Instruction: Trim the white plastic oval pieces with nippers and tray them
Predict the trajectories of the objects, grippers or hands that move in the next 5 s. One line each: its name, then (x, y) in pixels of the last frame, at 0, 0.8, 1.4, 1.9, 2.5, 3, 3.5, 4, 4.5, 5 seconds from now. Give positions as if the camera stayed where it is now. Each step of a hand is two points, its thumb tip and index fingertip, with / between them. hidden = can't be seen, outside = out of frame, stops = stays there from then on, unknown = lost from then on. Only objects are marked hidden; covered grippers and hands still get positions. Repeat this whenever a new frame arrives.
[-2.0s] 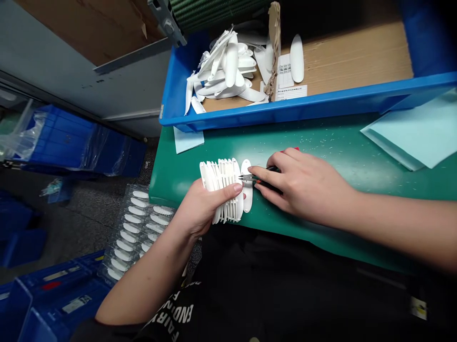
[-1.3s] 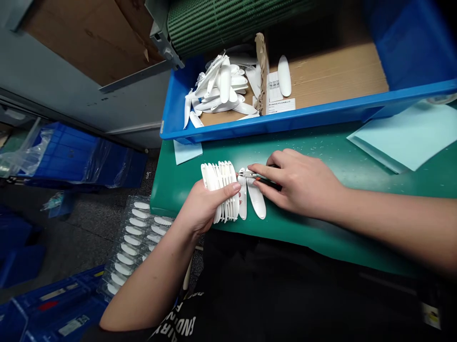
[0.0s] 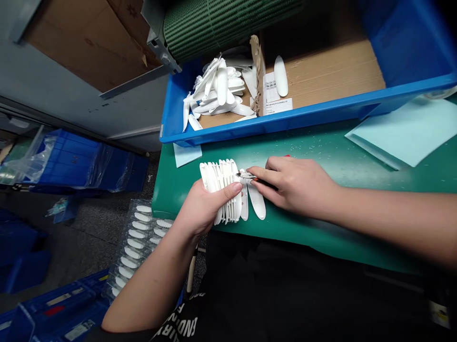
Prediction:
black-handled nippers: (256, 178) (257, 173) (255, 180) (255, 179) (258, 171) (254, 178) (253, 180) (259, 166) (260, 166) (254, 178)
bunch of white plastic oval pieces: (221, 190) (227, 187) (224, 189) (223, 189) (225, 185) (224, 188) (223, 187) (226, 182) stops
left hand: (242, 187)/(239, 174) (248, 187)/(239, 172) (247, 186)/(240, 174) (244, 184)/(235, 173) (248, 177)/(239, 165) (250, 181)/(238, 165) (248, 181)/(237, 165) (246, 173)/(240, 165) (249, 171)/(241, 159) (239, 181)/(238, 166)
right hand: (257, 183)/(251, 174) (257, 178)/(251, 167) (255, 184)/(250, 173) (253, 185)/(251, 173) (257, 176)/(251, 164) (253, 184)/(250, 171) (252, 186)/(248, 173) (260, 171)/(250, 159) (259, 171)/(250, 159) (254, 184)/(249, 170)

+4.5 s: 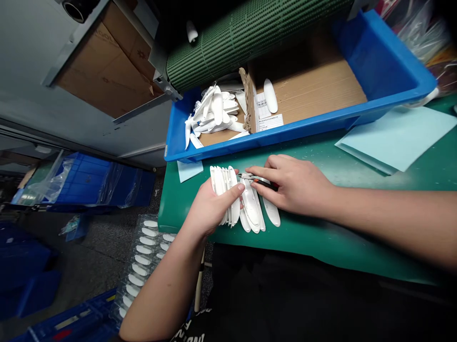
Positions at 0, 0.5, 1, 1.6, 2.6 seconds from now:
black-handled nippers: (257, 179) (253, 189) (253, 190) (259, 178) (253, 188)
left hand: (246, 184)/(239, 172) (238, 193)/(237, 179) (235, 194)/(235, 179) (240, 183)/(240, 177) (238, 189)/(234, 177)
right hand: (256, 183)/(248, 172) (253, 195)/(248, 182) (253, 195)/(249, 181) (258, 182)/(249, 171) (255, 193)/(250, 180)

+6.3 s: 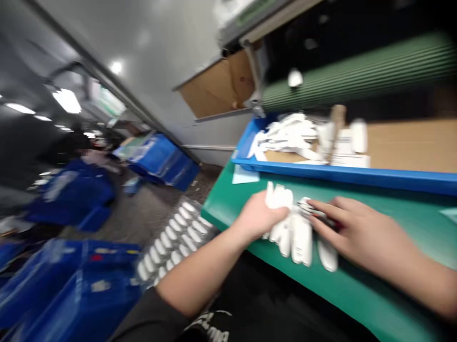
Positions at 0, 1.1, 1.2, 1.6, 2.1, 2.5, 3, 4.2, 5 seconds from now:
left hand: (294, 213)/(291, 206) (297, 211)/(292, 210) (296, 210)/(293, 209) (296, 203)/(296, 201) (292, 211)/(295, 196) (298, 219)/(304, 198) (293, 218)/(300, 196) (295, 215)/(301, 195) (293, 207)/(294, 203)

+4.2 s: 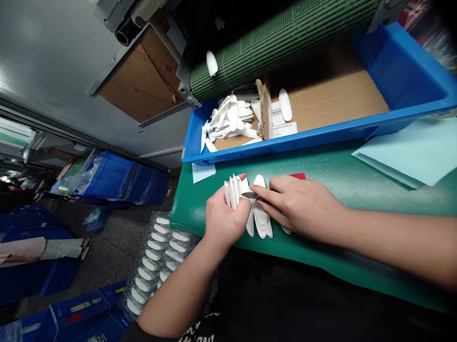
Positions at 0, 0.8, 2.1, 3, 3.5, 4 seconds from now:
black-handled nippers: (258, 197) (264, 188) (262, 192) (265, 190) (261, 194) (261, 195)
left hand: (243, 200)/(245, 178) (242, 192)/(244, 187) (250, 193)/(247, 178) (237, 198)/(242, 178) (245, 199)/(244, 171) (246, 200)/(246, 172)
right hand: (261, 200)/(253, 189) (264, 192)/(255, 180) (263, 196)/(255, 185) (264, 195)/(255, 181) (261, 200)/(253, 185) (262, 200)/(255, 189)

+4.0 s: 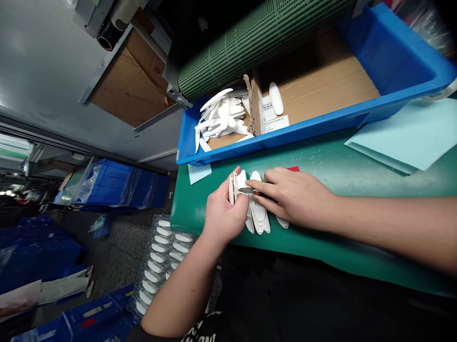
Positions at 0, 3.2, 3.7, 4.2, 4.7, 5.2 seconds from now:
black-handled nippers: (256, 192) hidden hidden (238, 210) (248, 200) (250, 199)
bunch of white plastic oval pieces: (236, 190) hidden hidden (239, 209) (244, 206) (245, 206)

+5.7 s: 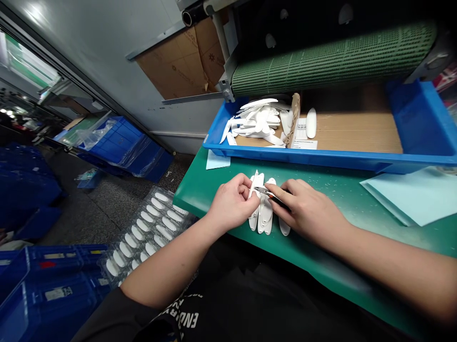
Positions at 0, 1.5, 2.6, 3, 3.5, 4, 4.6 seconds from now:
black-handled nippers: (271, 195) (314, 188) (323, 206) stops
bunch of white plastic oval pieces: (260, 200) (255, 203) (254, 213) (250, 300) (250, 316) (261, 311) (274, 306)
left hand: (255, 195)/(252, 193) (249, 177)/(238, 191) (244, 203)/(247, 192) (238, 302)/(243, 251) (238, 323)/(240, 273) (247, 313)/(248, 270) (255, 303)/(256, 268)
right hand: (272, 201)/(267, 187) (302, 189)/(310, 184) (243, 207)/(250, 194) (237, 308)/(245, 263) (247, 323)/(241, 292) (266, 310)/(248, 286) (270, 307)/(257, 283)

